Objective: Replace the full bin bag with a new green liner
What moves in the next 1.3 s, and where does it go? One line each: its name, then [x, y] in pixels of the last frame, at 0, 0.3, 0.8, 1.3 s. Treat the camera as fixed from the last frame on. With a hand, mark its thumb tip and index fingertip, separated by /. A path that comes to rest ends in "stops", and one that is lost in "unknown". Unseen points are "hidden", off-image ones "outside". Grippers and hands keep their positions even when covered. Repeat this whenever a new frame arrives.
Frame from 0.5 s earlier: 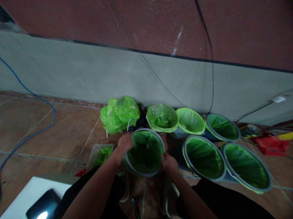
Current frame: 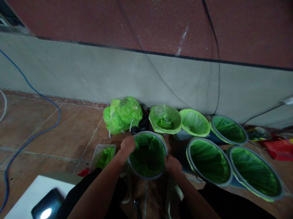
right hand: [165, 157]/[167, 157] [160, 144]/[164, 139] [160, 142]/[160, 140] [159, 138]/[160, 139]

